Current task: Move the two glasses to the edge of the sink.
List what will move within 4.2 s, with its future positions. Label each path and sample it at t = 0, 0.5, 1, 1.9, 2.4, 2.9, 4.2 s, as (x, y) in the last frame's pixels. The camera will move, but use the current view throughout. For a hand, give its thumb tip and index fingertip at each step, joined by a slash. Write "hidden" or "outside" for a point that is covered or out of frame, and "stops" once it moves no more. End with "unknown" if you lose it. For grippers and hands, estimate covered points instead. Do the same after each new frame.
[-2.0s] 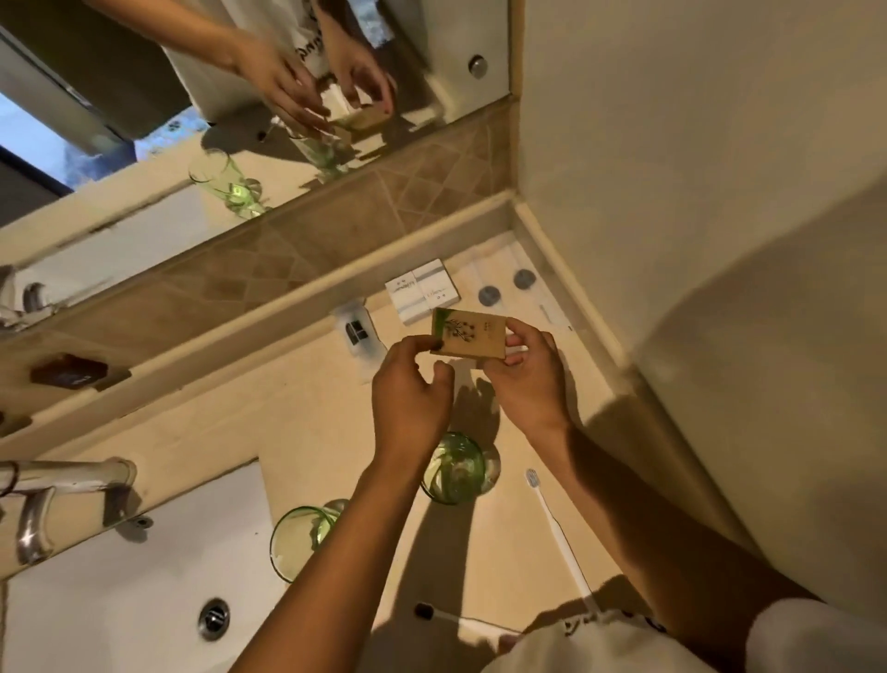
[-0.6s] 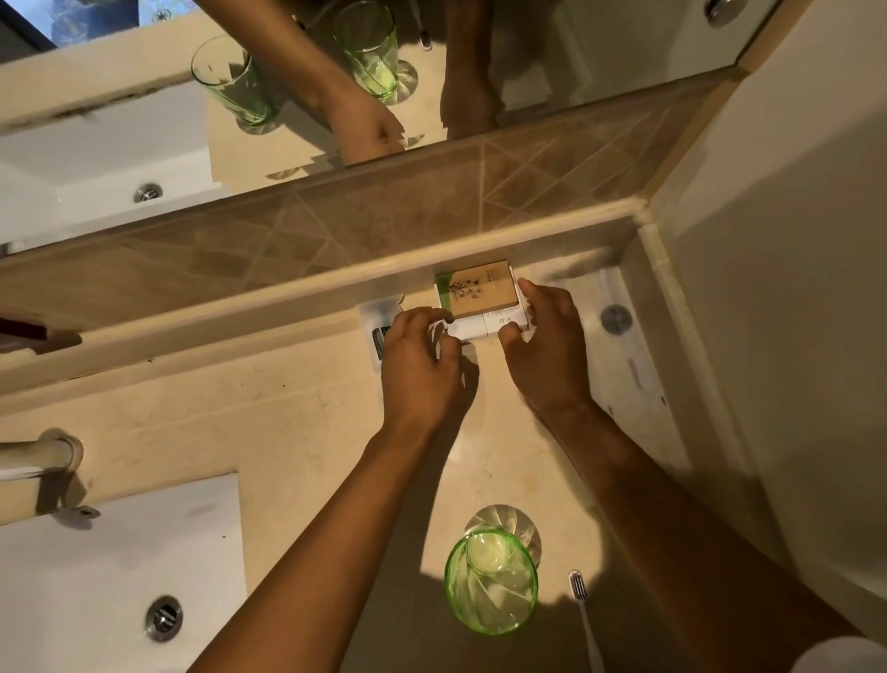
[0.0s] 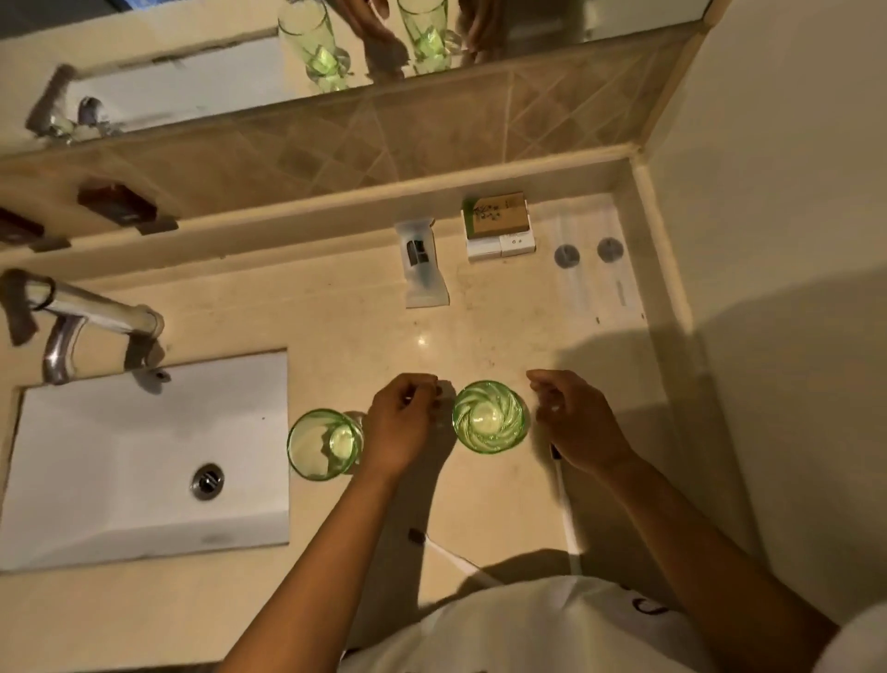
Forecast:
green drinking glass: (489, 416) (487, 426) (422, 373) (349, 250) (346, 239) (352, 233) (353, 235)
left hand: (431, 387)/(445, 387) (458, 426)/(472, 426) (364, 376)/(397, 372) (332, 271)/(333, 253) (328, 263)/(335, 241) (331, 259)/(334, 236) (304, 493)/(302, 453)
right hand: (542, 411)/(528, 379) (496, 465)/(499, 410) (426, 410)/(428, 359) (340, 277)/(356, 249) (340, 264)/(355, 231) (349, 258)/(362, 226) (376, 472)/(368, 429)

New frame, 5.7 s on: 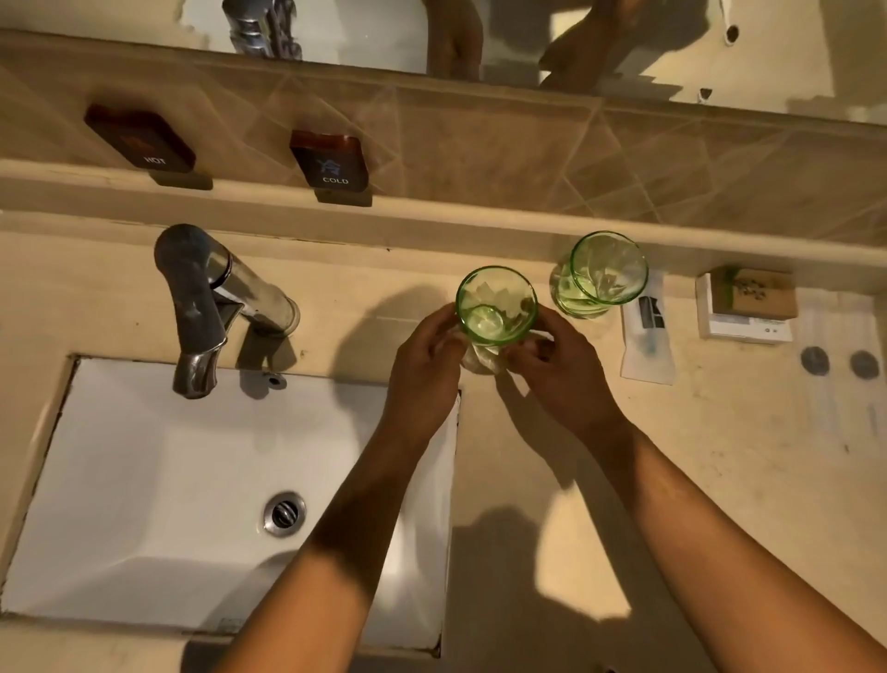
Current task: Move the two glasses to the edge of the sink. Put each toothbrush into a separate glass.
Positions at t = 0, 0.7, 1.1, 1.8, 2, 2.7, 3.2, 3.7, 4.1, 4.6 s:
green drinking glass: (495, 309) (494, 263) stops
white toothbrush with dark bristles: hidden hidden hidden outside outside (726, 432) (758, 269) (700, 250) (681, 262) (670, 262)
left hand: (460, 335)/(468, 305) (459, 297)/(461, 269) (471, 357)/(466, 329) (526, 515)/(502, 479) (540, 515)/(507, 463) (536, 422)/(502, 377) (531, 418)/(499, 370) stops
right hand: (514, 354)/(507, 313) (505, 317)/(516, 266) (533, 354)/(540, 313) (798, 662)/(815, 648) outside/(815, 670) (700, 397)/(689, 407) (740, 254)/(728, 259) (682, 241)/(669, 250) (657, 255)/(651, 260) (655, 250)/(654, 256)

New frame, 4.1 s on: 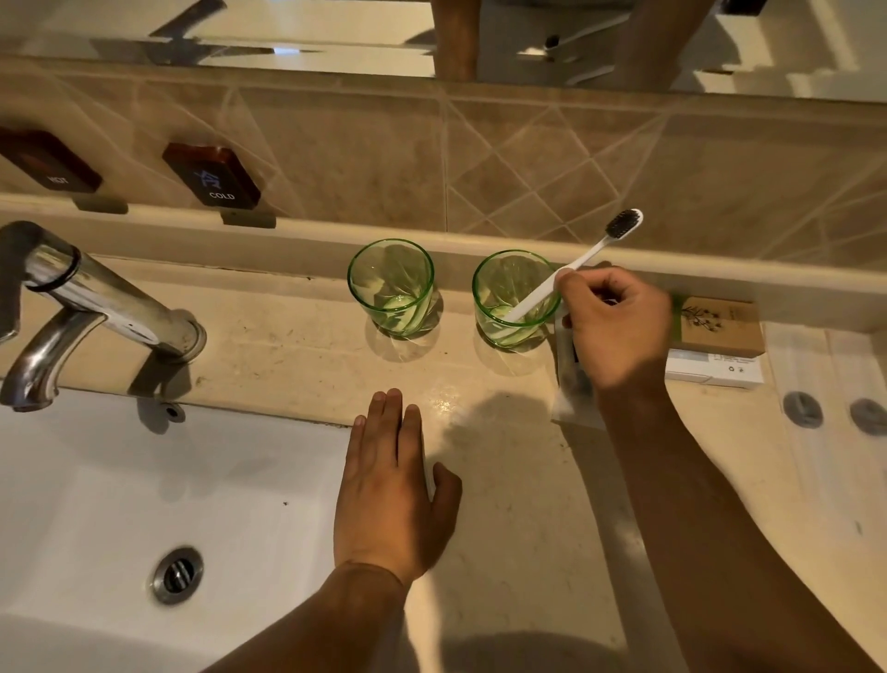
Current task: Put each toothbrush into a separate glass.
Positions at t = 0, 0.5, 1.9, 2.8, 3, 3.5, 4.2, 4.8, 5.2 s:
white toothbrush with dark bristles: hidden hidden hidden outside outside (503, 465) (492, 462) (478, 458) (478, 249)
right hand: (564, 270)/(559, 277) (563, 266)/(564, 273) (572, 492)/(573, 489) outside outside (485, 411)/(490, 413) (482, 438)/(490, 451) (460, 433)/(471, 437) (472, 247)/(467, 255)

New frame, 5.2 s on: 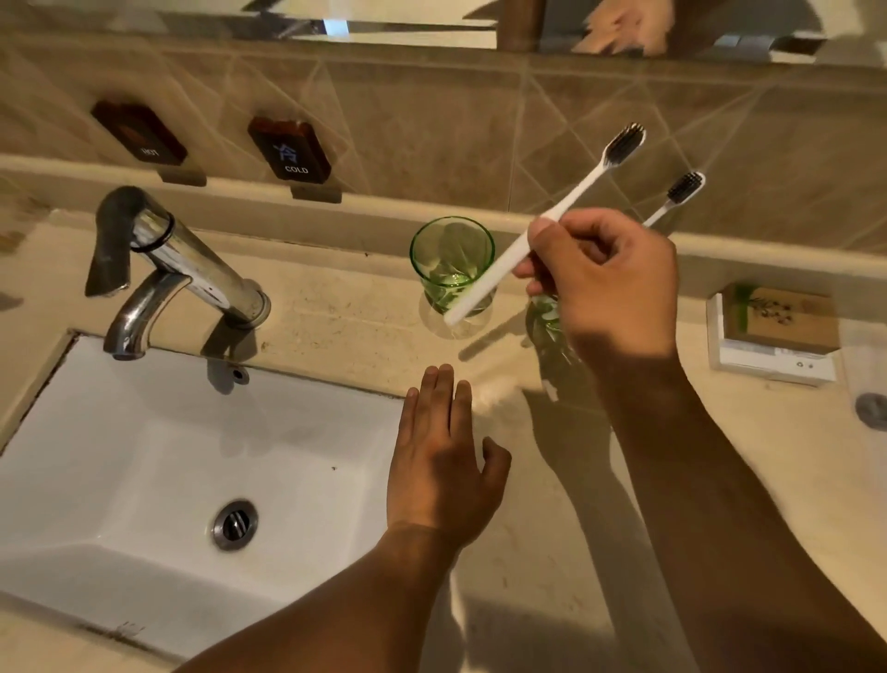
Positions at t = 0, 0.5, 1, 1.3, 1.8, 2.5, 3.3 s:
white toothbrush with dark bristles: (545, 225) (498, 220) (493, 223) (490, 223) stops
left hand: (492, 435)/(462, 375) (492, 432)/(462, 373) (494, 431)/(462, 372) (494, 431)/(462, 371) (492, 432)/(462, 372) (487, 436)/(456, 380) (495, 465)/(457, 397)
right hand: (544, 220)/(536, 230) (499, 215)/(492, 231) (495, 208)/(490, 240) (491, 204)/(486, 237) (491, 213)/(492, 249) (558, 466)/(552, 438) outside/(718, 635)

